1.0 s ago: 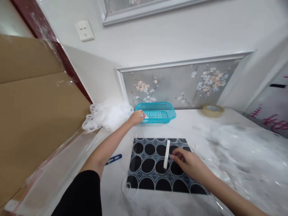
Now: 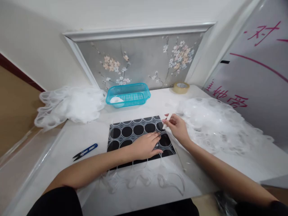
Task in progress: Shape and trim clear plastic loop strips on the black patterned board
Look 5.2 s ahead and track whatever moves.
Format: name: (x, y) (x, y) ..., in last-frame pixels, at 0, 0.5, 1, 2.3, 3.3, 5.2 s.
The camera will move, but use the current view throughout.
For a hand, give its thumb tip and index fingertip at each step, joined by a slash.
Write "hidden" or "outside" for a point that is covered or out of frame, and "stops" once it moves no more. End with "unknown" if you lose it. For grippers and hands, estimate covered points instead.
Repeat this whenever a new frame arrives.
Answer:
white craft knife: (167, 121) (176, 124) (177, 126) (175, 131) (174, 121) (164, 131)
clear plastic loop: hidden hidden hidden (147, 145) (113, 100) hidden
left hand: (162, 152)/(161, 138) (164, 152)/(162, 139) (162, 150)/(161, 138) (146, 135)/(152, 131) (117, 95)/(116, 95) (85, 161)/(82, 157)
right hand: (163, 119)/(164, 116) (165, 123)/(165, 128) (164, 127)/(162, 128) (164, 133)/(158, 134) (163, 122)/(161, 125) (164, 123)/(160, 122)

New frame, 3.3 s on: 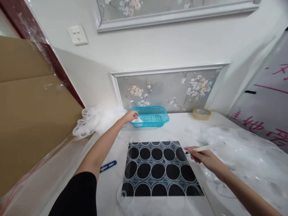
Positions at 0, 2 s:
white craft knife: (201, 149) (188, 159)
left hand: (141, 114)/(140, 114) (107, 173)/(105, 168)

